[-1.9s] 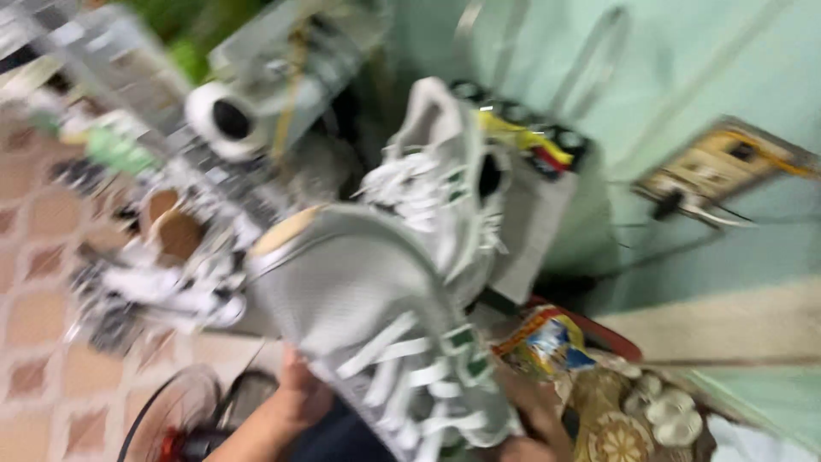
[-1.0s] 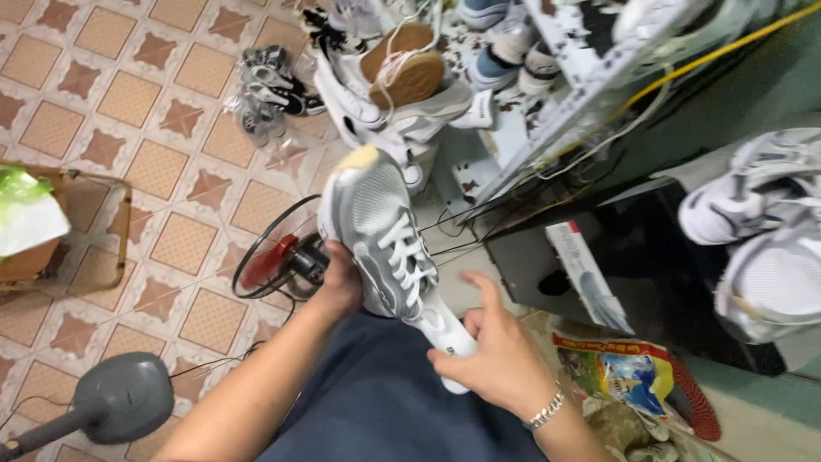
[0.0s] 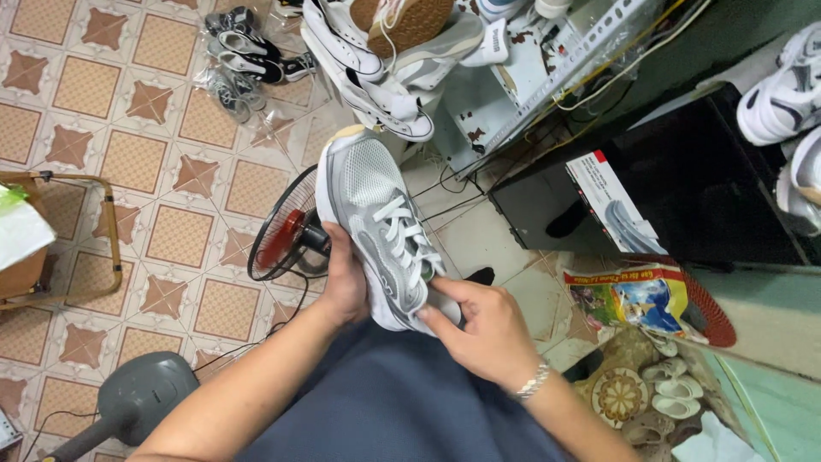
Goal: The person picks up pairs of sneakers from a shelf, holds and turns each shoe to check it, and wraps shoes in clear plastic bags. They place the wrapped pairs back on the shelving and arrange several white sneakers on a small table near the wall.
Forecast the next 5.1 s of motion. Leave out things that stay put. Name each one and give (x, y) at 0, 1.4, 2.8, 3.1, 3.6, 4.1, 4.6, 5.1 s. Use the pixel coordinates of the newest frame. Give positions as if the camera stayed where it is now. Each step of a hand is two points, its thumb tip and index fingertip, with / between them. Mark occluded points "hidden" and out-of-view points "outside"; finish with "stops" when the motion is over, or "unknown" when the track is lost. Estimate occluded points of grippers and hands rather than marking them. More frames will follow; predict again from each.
grey New Balance sneaker with green logo: (378, 237) (405, 287) (450, 312) (446, 312) (441, 315) (442, 320) (441, 320) (444, 310)
white insole: (440, 305) (407, 373) hidden hidden hidden hidden hidden hidden
small white cleaning wad: hidden hidden (510, 326) (463, 331) (455, 335) (457, 335) (459, 345) (460, 356)
left hand: (326, 226)/(394, 214) (341, 233)/(448, 250) (428, 330)/(414, 347) (430, 334)/(414, 348) (432, 339)/(412, 350) (431, 338)/(413, 350) (432, 334)/(413, 348) (405, 384)/(422, 327)
right hand: (430, 307)/(439, 286) (478, 324)/(482, 305) (518, 322)/(531, 306) (477, 332)/(479, 313) (461, 340)/(463, 331) (461, 337)/(466, 331) (459, 340)/(464, 337) (460, 356)/(462, 350)

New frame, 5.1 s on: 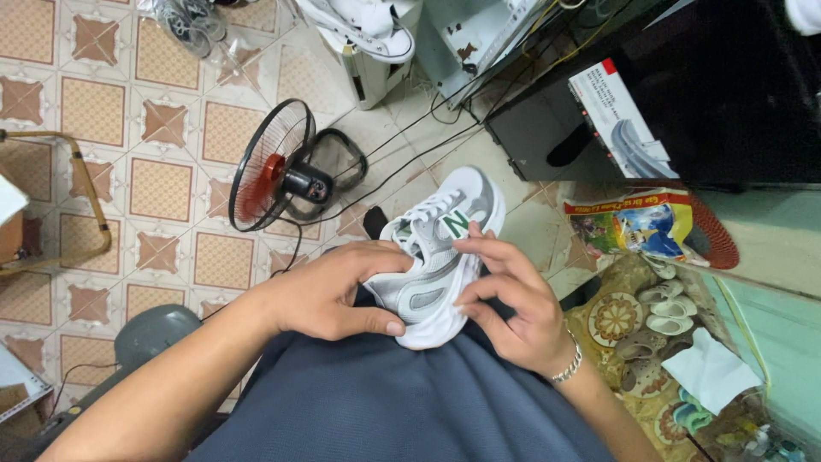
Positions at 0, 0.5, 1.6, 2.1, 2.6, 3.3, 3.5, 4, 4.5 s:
grey New Balance sneaker with green logo: (440, 254) (461, 234) (479, 241) (483, 245) (490, 253) (523, 251) (504, 226) (426, 252) (432, 278)
small white cleaning wad: (458, 305) (506, 319) (504, 349) (499, 357) (492, 357) (487, 353) (494, 327) (471, 283) (488, 272)
left hand: (396, 335)/(415, 274) (392, 340)/(425, 294) (397, 347)/(402, 316) (398, 355)/(388, 330) (399, 363)/(375, 338) (392, 359)/(406, 351) (417, 346)/(417, 326) (415, 314)/(424, 288) (447, 265)/(445, 261)
right hand: (458, 306)/(460, 299) (507, 315)/(513, 306) (497, 340)/(514, 331) (492, 349)/(509, 341) (488, 352)/(503, 343) (483, 344)/(499, 341) (488, 326)/(500, 324) (474, 284)/(474, 281) (495, 264)/(492, 263)

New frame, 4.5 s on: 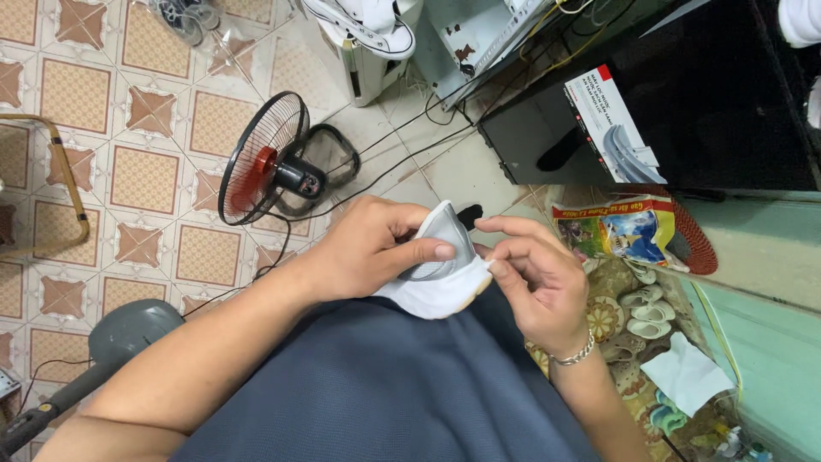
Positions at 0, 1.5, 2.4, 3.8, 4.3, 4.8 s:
grey New Balance sneaker with green logo: (434, 267) (423, 272) (451, 222) (537, 161) (797, 177) (720, 223)
small white cleaning wad: (488, 263) (496, 270) (480, 247) outside hidden hidden
left hand: (449, 254)/(446, 251) (481, 217)/(465, 235) (503, 131)/(497, 144) (548, 201)/(565, 175) (785, 258)/outside unknown
right hand: (495, 255)/(492, 254) (492, 272)/(493, 268) (489, 243)/(495, 235) outside outside (748, 243)/(724, 243)

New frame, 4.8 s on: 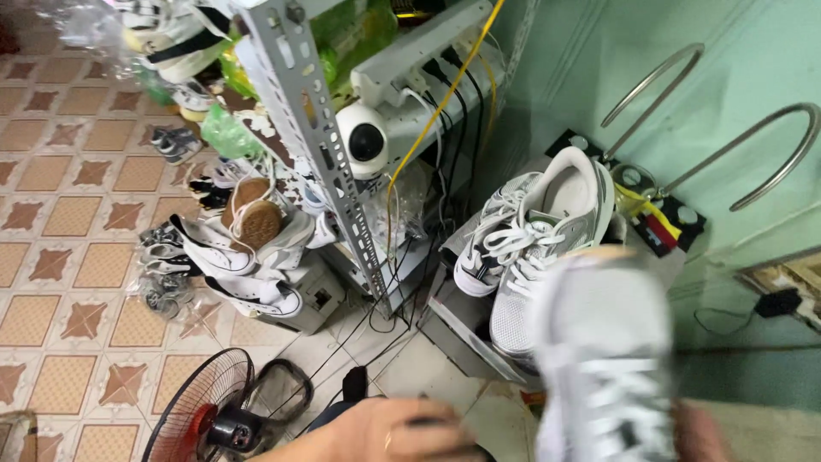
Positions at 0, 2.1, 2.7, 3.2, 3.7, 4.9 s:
grey New Balance sneaker with green logo: (605, 372) (611, 329) stops
crumpled clear plastic bag: (400, 205) (406, 312) (371, 371) (296, 399) outside (269, 415)

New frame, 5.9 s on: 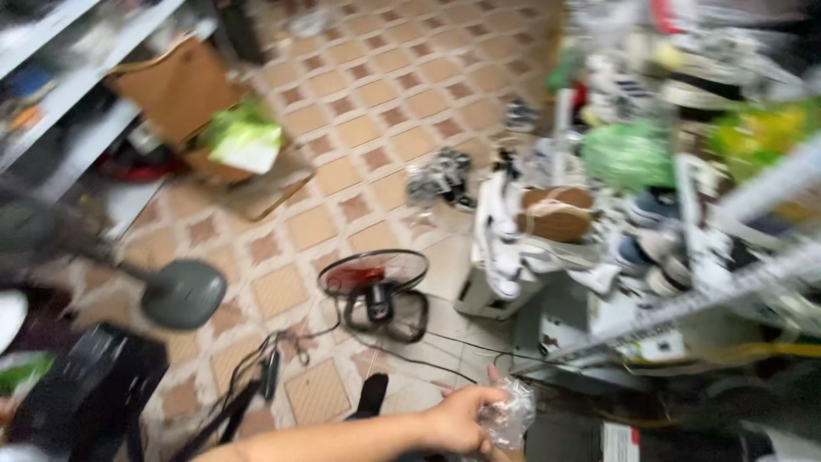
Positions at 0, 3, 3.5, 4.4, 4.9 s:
clear plastic bag: hidden hidden (484, 258) (451, 334) (462, 414)
pack of plastic bags: hidden (621, 169) (755, 4) hidden hidden
right hand: outside/(477, 432) (612, 204)/(625, 202) (527, 299)/(531, 292) (489, 364)/(465, 340) outside

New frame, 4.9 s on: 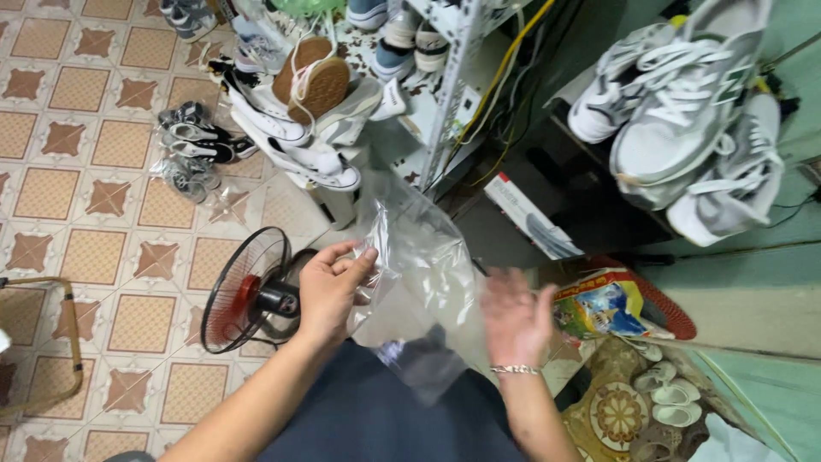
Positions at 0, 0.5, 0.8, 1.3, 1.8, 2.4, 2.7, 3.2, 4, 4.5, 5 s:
grey New Balance sneaker with green logo: (731, 180) (731, 180) (731, 180) (731, 180) (731, 180) (814, 258) (532, 349) (472, 246) (391, 319) (378, 310) (376, 269)
grey New Balance sneaker with green logo: (690, 105) (690, 105) (690, 105) (690, 105) (690, 105) (690, 105) (690, 105) (690, 105) (690, 105) (641, 123) (449, 302)
clear plastic bag: (413, 282) (507, 266) (503, 298) (497, 301) (430, 286) (444, 287) (465, 260) (473, 233) (398, 315) (391, 305) (380, 269)
left hand: (371, 251)/(365, 243) (516, 306)/(502, 276) (452, 318)/(444, 290) (439, 318)/(451, 299) (378, 307)/(378, 280) (422, 345)/(399, 259) (433, 318)/(440, 254) (461, 359)/(509, 294) (371, 313)/(369, 294) (351, 343)/(351, 276) (363, 337)/(332, 260)
right hand: (554, 285)/(503, 269) (520, 317)/(519, 302) (560, 289)/(550, 286) (532, 332)/(526, 308) (699, 231)/(759, 236) (766, 332)/(814, 335) (582, 397)/(589, 345) (483, 286)/(499, 276) (801, 75)/(757, 16) (698, 219)/(713, 203) (482, 327)/(508, 320)

